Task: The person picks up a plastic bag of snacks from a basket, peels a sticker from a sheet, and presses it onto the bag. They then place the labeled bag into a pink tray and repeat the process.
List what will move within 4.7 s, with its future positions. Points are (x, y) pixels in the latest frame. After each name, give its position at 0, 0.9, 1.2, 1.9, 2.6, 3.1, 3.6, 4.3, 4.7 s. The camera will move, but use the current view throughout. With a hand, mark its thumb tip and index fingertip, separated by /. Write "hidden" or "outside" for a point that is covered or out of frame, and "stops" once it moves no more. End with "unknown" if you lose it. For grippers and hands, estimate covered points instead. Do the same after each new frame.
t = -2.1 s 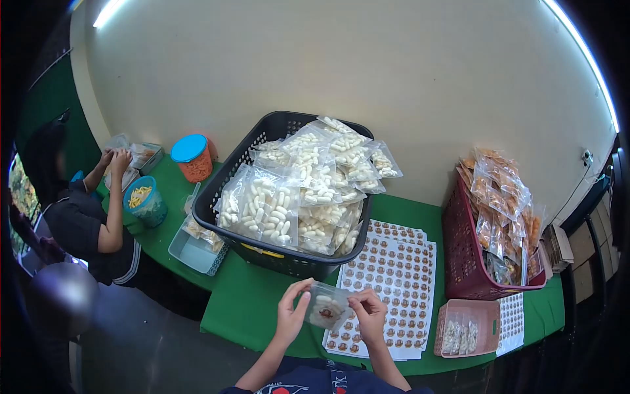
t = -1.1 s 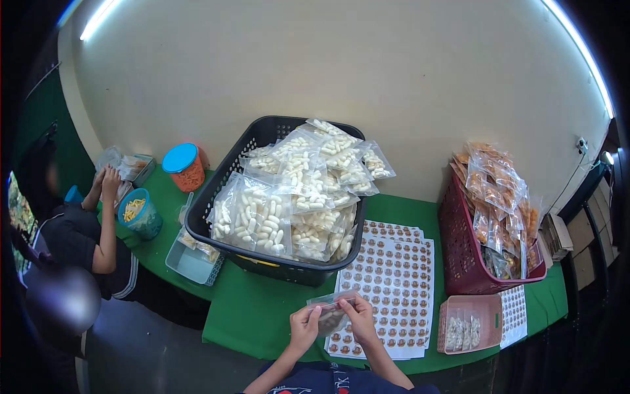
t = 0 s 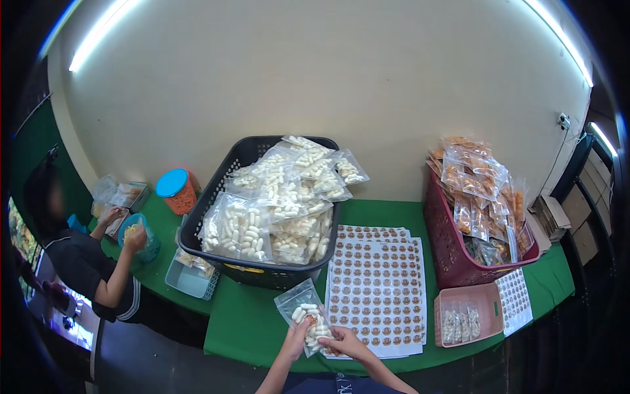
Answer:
clear bag of white snacks: (305, 316) (408, 310) (439, 318) (477, 318) stops
clear bag of white snacks: (247, 230) (247, 230) (247, 230) (247, 230) (247, 230) (247, 230) (247, 230) (301, 240) (301, 322)
left hand: (305, 319)/(309, 309) (410, 327)/(408, 335) (440, 343)/(437, 346) (422, 335)/(419, 334) (398, 331)/(397, 328) (305, 342)/(308, 338) (246, 350)/(249, 346) (249, 338)/(262, 339) (303, 332)/(312, 339)
right hand: (321, 341)/(323, 335) (428, 324)/(423, 336) (451, 324)/(447, 326) (480, 319)/(487, 311) (452, 306)/(451, 306) (373, 298)/(369, 294) (271, 262)/(269, 244) (328, 273)/(337, 266) (336, 330)/(335, 320)

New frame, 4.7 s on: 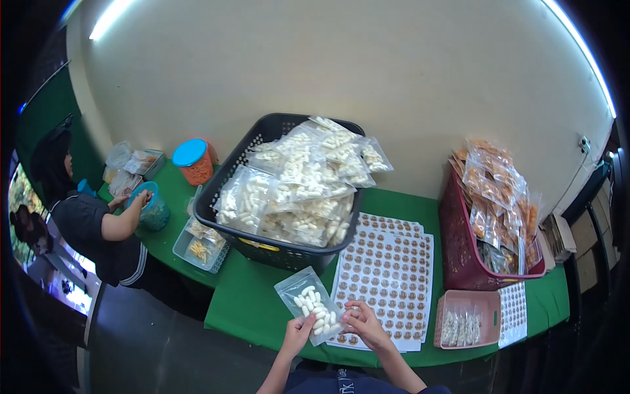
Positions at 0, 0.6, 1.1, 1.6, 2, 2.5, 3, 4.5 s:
clear bag of white snacks: (310, 305) (364, 308) (370, 317) (355, 327) (313, 324) (298, 309) (310, 297) (354, 297)
round brown sticker: hidden hidden hidden hidden hidden hidden (368, 331) (361, 301)
left hand: (312, 315)/(319, 324) (365, 323)/(366, 334) (380, 334)/(382, 339) (365, 342)/(367, 337) (323, 330)/(320, 324) (302, 314)/(300, 307) (318, 304)/(316, 294) (350, 298)/(356, 297)
right hand: (346, 317)/(345, 307) (389, 320)/(385, 329) (390, 329)/(389, 339) (377, 339)/(373, 345) (353, 341)/(358, 334) (354, 345)/(355, 339) (355, 344)/(357, 340) (365, 302)/(367, 297)

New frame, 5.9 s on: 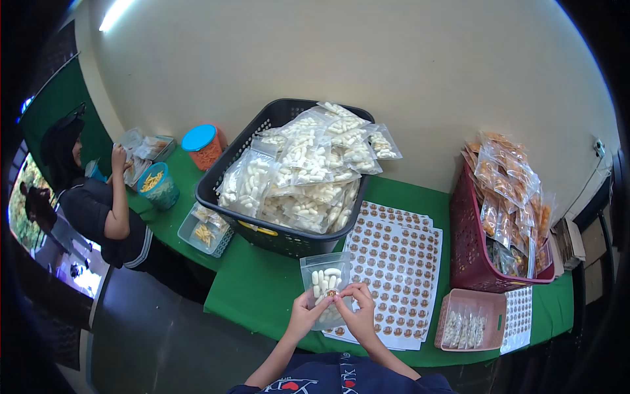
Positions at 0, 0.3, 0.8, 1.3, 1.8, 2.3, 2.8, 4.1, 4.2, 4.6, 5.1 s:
clear bag of white snacks: (327, 288) (331, 292) (333, 290) (344, 284) (311, 276) (287, 268) (337, 280) (380, 286) (383, 287) (383, 297) (371, 302)
round brown sticker: (332, 294) (333, 297) (335, 295) (345, 289) (311, 280) (288, 271) (337, 287) (381, 293) (382, 293) (385, 304) (374, 308)
left hand: (330, 298)/(331, 287) (332, 300)/(334, 291) (329, 295)/(334, 290) (342, 289)/(347, 284) (305, 280)/(310, 280) (282, 272)/(284, 274) (330, 285)/(331, 286) (373, 287)/(372, 285) (377, 291)/(376, 284) (379, 310)/(377, 299) (366, 314)/(366, 305)
right hand: (337, 299)/(344, 293) (337, 300)/(345, 284) (338, 295)/(340, 293) (350, 286)/(351, 286) (314, 280)/(316, 278) (288, 269)/(292, 268) (336, 289)/(337, 285) (384, 301)/(380, 288) (390, 298)/(384, 289) (393, 299)/(384, 298) (381, 308)/(374, 304)

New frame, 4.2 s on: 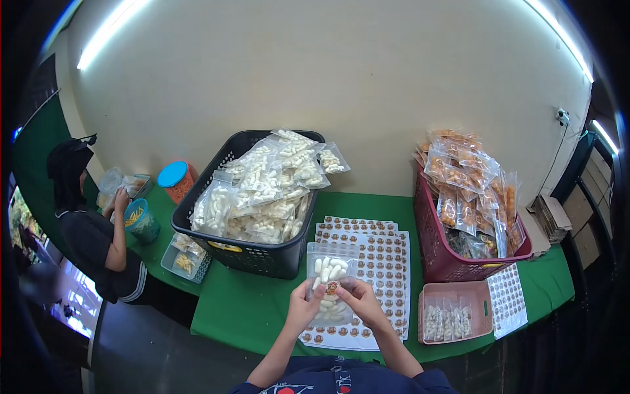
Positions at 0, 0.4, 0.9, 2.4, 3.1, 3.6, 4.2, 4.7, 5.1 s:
clear bag of white snacks: (332, 282) (333, 291) (324, 297) (329, 317) (303, 316) (278, 323) (288, 338) (353, 315) (441, 298)
round brown sticker: (332, 288) (336, 297) (328, 303) (330, 324) hidden hidden hidden hidden hidden
left hand: (325, 286)/(327, 281) (329, 303)/(329, 294) (320, 308)/(321, 301) (320, 299)/(319, 295) (293, 315)/(282, 300) (268, 325)/(271, 322) (286, 330)/(285, 321) (342, 321)/(339, 320) (407, 305)/(399, 295)
right hand: (337, 291)/(333, 284) (343, 292)/(336, 293) (334, 302)/(328, 299) (344, 300)/(345, 299) (321, 305)/(321, 305) (283, 325)/(300, 307) (292, 328)/(291, 325) (366, 304)/(368, 302) (457, 289)/(456, 291)

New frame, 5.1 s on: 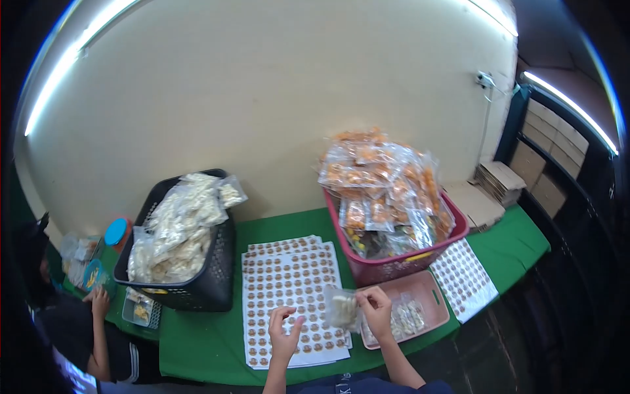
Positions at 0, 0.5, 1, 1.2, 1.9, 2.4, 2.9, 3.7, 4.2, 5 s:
clear bag of white snacks: (343, 308) (364, 315) (377, 317) (362, 312) (412, 309) (415, 306) (414, 306) (398, 314) stops
round brown sticker: hidden hidden (378, 322) (364, 317) hidden hidden hidden hidden hidden hidden
row of labeled white snack bags: (401, 318) (401, 318) (401, 318) (401, 318) (385, 322) (390, 322) (390, 319) (382, 322) stops
left hand: (306, 321)/(295, 313) (362, 323)/(360, 309) (369, 333)/(366, 322) (362, 328)/(356, 318) (379, 333)/(369, 326) (388, 327)/(362, 318) (378, 324)/(364, 317) (377, 325)/(366, 312) (372, 330)/(356, 315) (374, 321)/(366, 303)
right hand: (360, 297)/(359, 298) (374, 322)/(377, 301) (390, 297)/(385, 291) (367, 322)/(365, 308) (418, 307)/(421, 300) (418, 312)/(423, 303) (418, 307)/(422, 301) (399, 314)/(403, 304) (402, 310)/(403, 304) (388, 317)/(397, 308)

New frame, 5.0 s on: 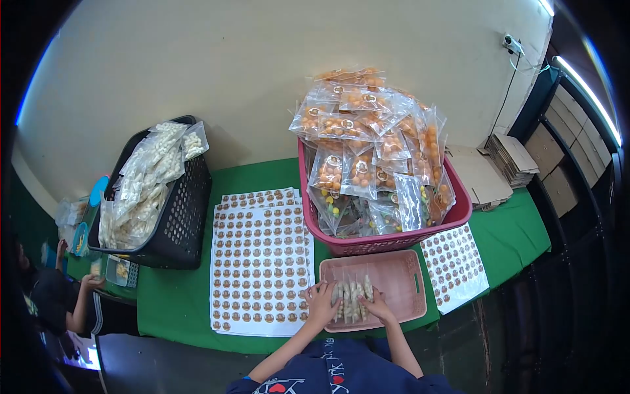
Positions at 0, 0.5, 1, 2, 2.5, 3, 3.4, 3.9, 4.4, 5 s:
clear bag of white snacks: (109, 223) (109, 223) (109, 223) (109, 223) (109, 223) (109, 223) (103, 220) (89, 229) (98, 224) (150, 280)
left hand: (341, 302)/(333, 280) (343, 302)/(329, 277) (343, 311)/(327, 285) (297, 306)/(287, 294) (237, 318)/(233, 310) (118, 274)/(107, 268) (111, 244)/(109, 242) (100, 257)/(88, 248) (112, 243)/(100, 232) (166, 325)/(154, 304)
right hand: (358, 298)/(372, 286) (365, 296)/(374, 288) (364, 302)/(373, 297) (366, 293)/(365, 297) (300, 295)/(301, 298) (242, 292)/(246, 292) (234, 300)/(239, 298) (194, 298)/(200, 293) (219, 313)/(227, 309) (164, 309)/(169, 301)

